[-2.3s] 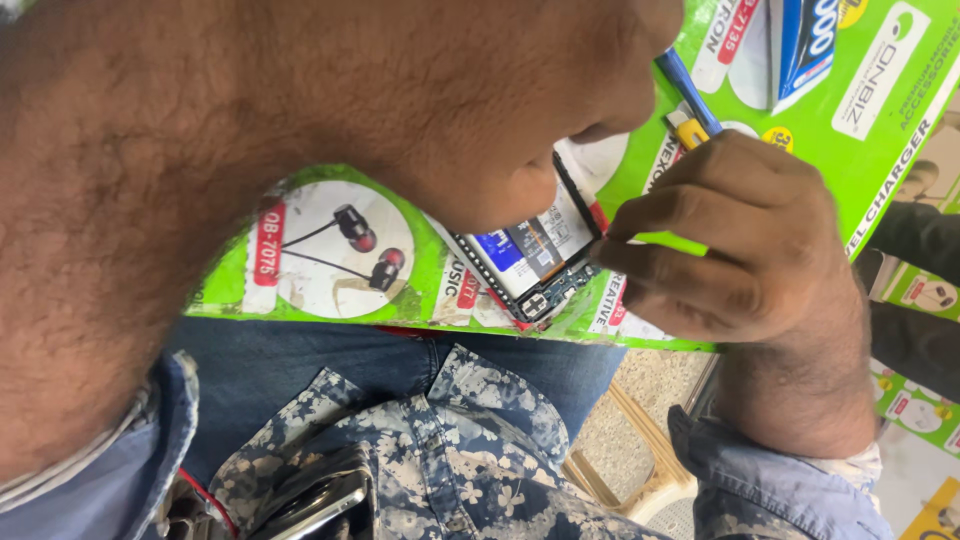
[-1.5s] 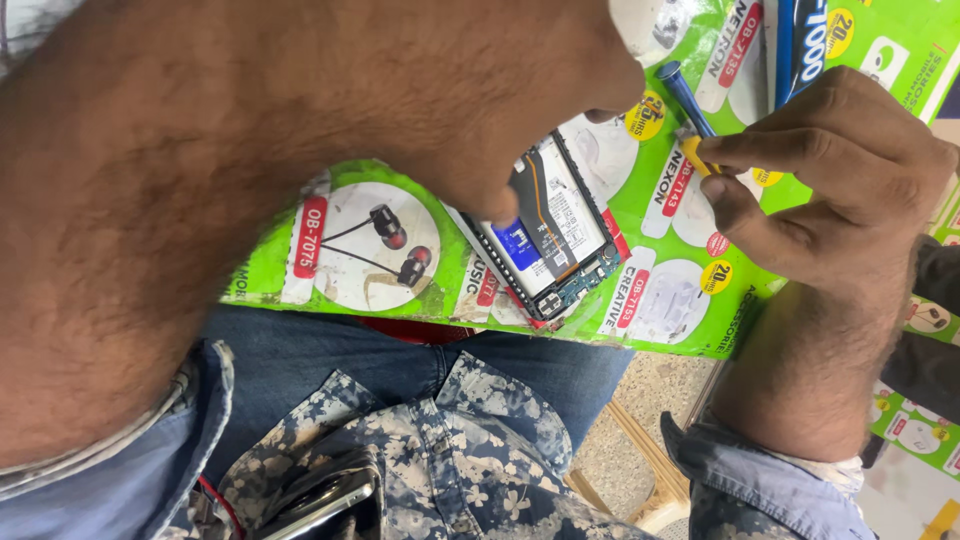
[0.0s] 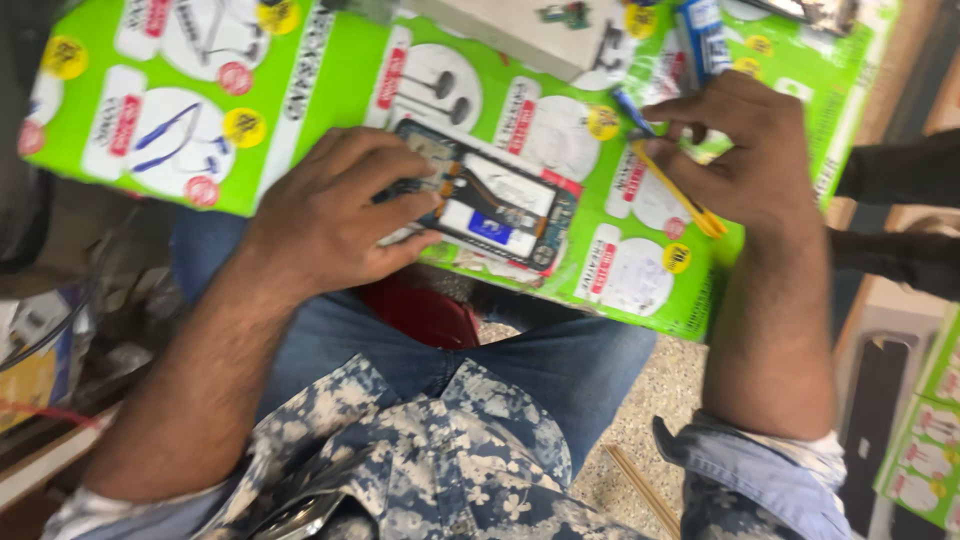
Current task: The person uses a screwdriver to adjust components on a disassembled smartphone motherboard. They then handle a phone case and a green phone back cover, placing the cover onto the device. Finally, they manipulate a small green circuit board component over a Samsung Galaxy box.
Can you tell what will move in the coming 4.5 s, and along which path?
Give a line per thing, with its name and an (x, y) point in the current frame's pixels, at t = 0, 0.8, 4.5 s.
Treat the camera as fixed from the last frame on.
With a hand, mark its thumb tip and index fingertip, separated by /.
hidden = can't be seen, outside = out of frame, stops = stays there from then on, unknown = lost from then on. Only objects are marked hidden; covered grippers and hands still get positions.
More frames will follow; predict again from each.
disassembled smartphone: (477, 198) (511, 202) hidden
left hand: (424, 240)/(423, 203) (442, 234)/(448, 198) unknown
right hand: (647, 142)/(655, 117) (684, 126)/(690, 112) unknown

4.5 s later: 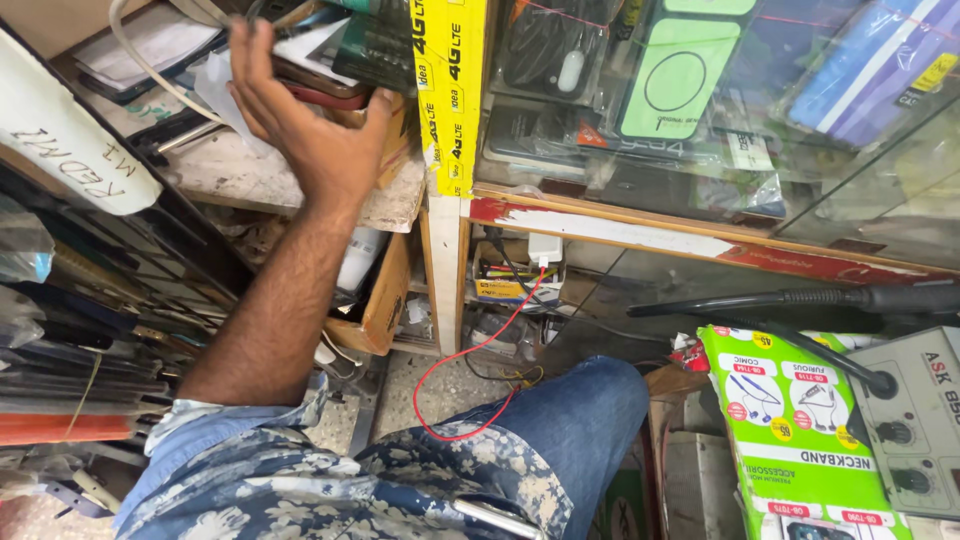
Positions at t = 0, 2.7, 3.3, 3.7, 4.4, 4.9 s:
dark blue phone in maroon case: (322, 90) (226, 85) (378, 121) (531, 158) hidden hidden
grey phone display panel: hidden hidden (267, 91) (513, 261) hidden hidden
left hand: (378, 96)/(270, 39) (267, 74)/(167, 32) (343, 119)/(195, 145) (525, 345)/(370, 305) unknown

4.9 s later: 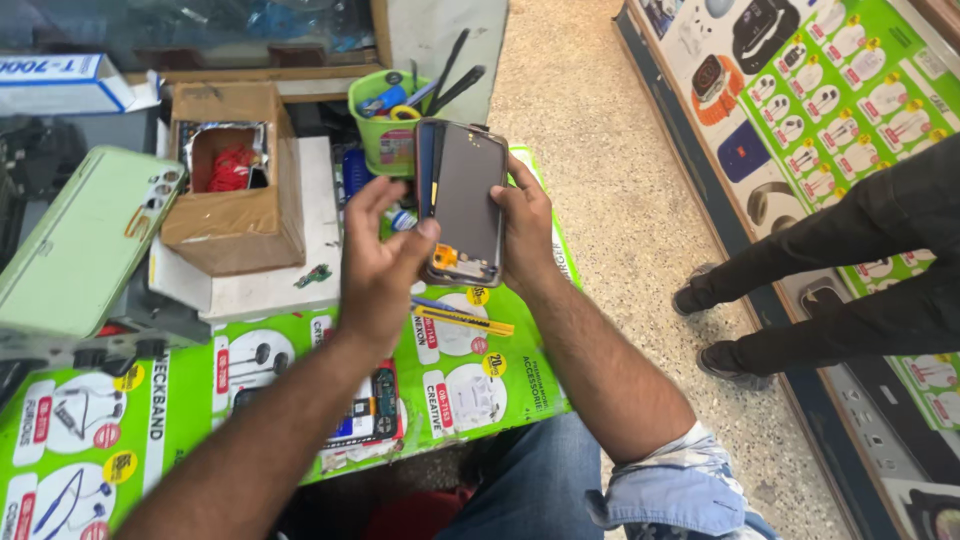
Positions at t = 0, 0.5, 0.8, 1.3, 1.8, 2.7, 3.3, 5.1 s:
dark blue phone in maroon case: (426, 172) (403, 211) (395, 221) (404, 224) (400, 196) (404, 182) (386, 186) (386, 214)
shiny blue phone in clear case: hidden (438, 231) (428, 247) (430, 235) (426, 227) (421, 243) (414, 235) (536, 182)
grey phone display panel: (466, 202) (446, 228) (438, 243) (441, 234) (440, 227) (438, 243) hidden hidden
left hand: (426, 226)/(384, 176) (405, 241)/(381, 177) (414, 248)/(376, 185) (418, 246)/(391, 191) (415, 251)/(387, 208) (411, 249)/(394, 205) (408, 238)/(388, 206) (366, 223)/(349, 194)
right hand: (496, 194)/(488, 151) (472, 213)/(482, 152) (447, 225)/(448, 206) (422, 279)/(452, 199) (412, 291)/(445, 197) (421, 275)/(448, 192) (474, 237)/(453, 186) (562, 209)/(562, 208)

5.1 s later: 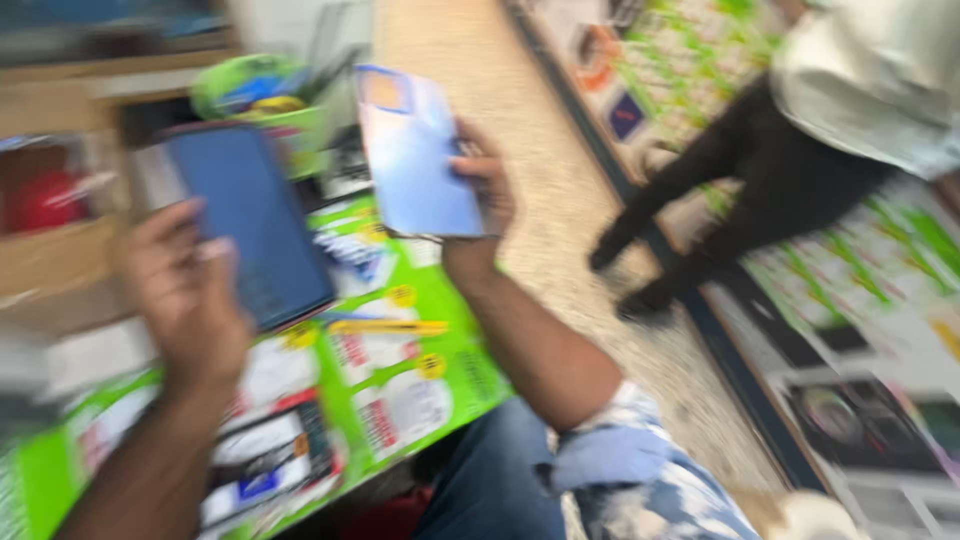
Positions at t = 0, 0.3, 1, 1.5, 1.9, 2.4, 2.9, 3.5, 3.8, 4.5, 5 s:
dark blue phone in maroon case: (247, 225) (262, 218) (294, 204) (275, 194) (268, 205) (266, 205) (270, 220) (248, 233) (244, 239) (276, 323) (284, 306)
shiny blue phone in clear case: (417, 153) (505, 92) (543, 90) (478, 83) (464, 88) (436, 197) stops
grey phone display panel: hidden (500, 161) (524, 166) (526, 158) (515, 129) (486, 63) (305, 155) (331, 214) (315, 259) (262, 213) (291, 204)
black phone screen: hidden hidden hidden hidden hidden (553, 138) (334, 207) (373, 266) (371, 299) (360, 279) (350, 247)
right hand: (455, 177)/(455, 176) (466, 140)/(498, 120) (488, 141)/(527, 123) (508, 112)/(529, 103) (497, 116)/(536, 90) (511, 116)/(521, 111) (338, 202)/(328, 174) (374, 286)/(366, 272) (380, 310)/(341, 282) (359, 259)/(313, 226) (350, 204)/(352, 174)

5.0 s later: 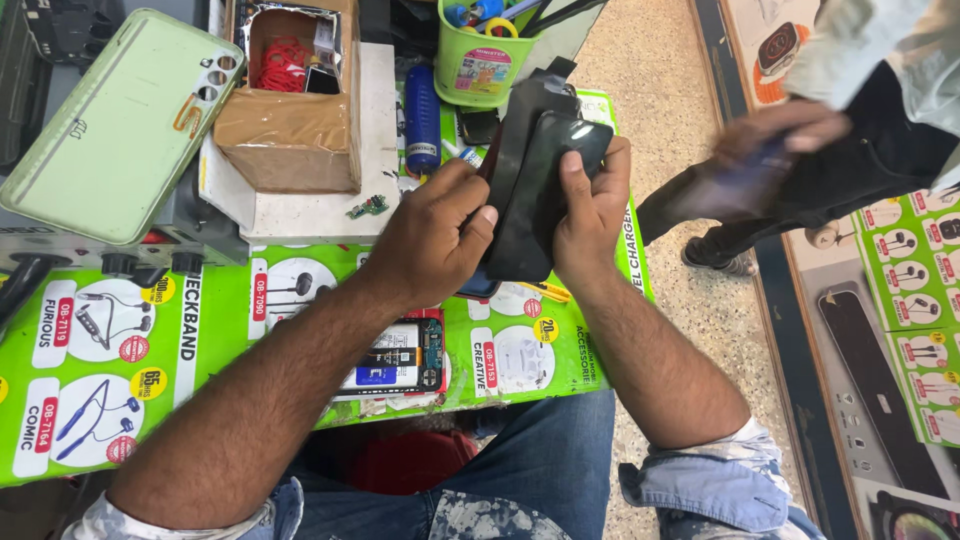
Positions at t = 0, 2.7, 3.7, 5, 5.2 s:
left hand: (491, 214)/(477, 211) outside (344, 285)/(321, 265) (340, 287)/(314, 256) (345, 285)/(319, 254)
right hand: (571, 155)/(581, 127) (486, 211)/(486, 199) (503, 193)/(503, 201) (397, 284)/(427, 295) (413, 275)/(438, 292)

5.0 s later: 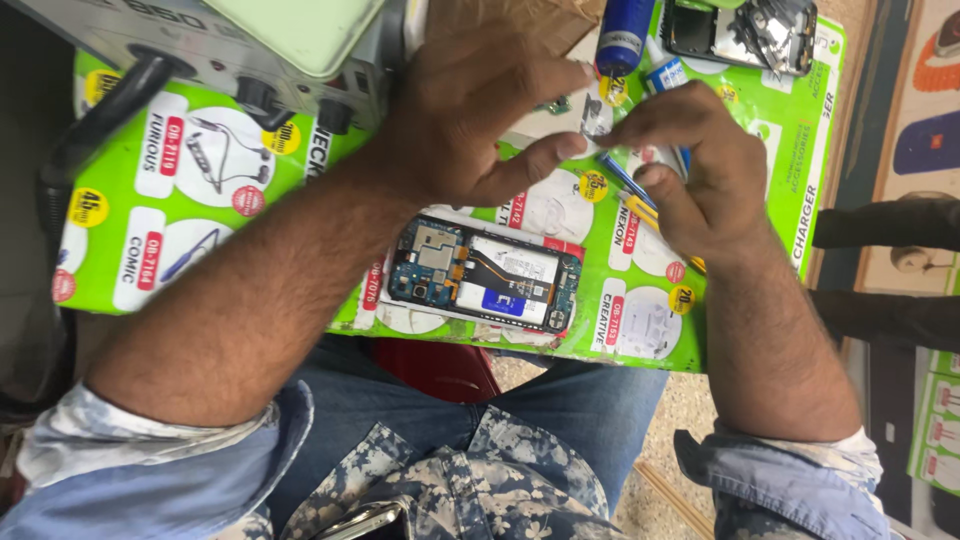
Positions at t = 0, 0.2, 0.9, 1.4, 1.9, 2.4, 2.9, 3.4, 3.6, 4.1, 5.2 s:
disassembled smartphone: (483, 274) (483, 274) (483, 274) (483, 274) (483, 274) (483, 274) (477, 261) (501, 233) (514, 217) hidden (508, 218)
light green phone back cover: (300, 27) (300, 27) (300, 27) (300, 27) outside (515, 106) (585, 52) (679, 23) (626, 36) (506, 186) (515, 303)
left hand: (575, 136)/(572, 78) (575, 136)/(574, 78) (565, 209)/(567, 151) (237, 88)/outside (182, 56)/(203, 24) (412, 233)/(420, 221) (454, 306)/(458, 239) (467, 285)/(474, 195) (482, 270)/(483, 182) (410, 199)/(417, 185) (415, 299)/(434, 291)
right hand: (651, 161)/(651, 186) (671, 155)/(661, 187) (664, 117)/(671, 119) (636, 117)/(642, 112) (606, 121)/(620, 119) (606, 227)/(580, 165) (595, 132)/(585, 106) (693, 71)/(686, 40) (631, 106)/(638, 81) (542, 258)/(520, 198) (500, 268)/(493, 255)

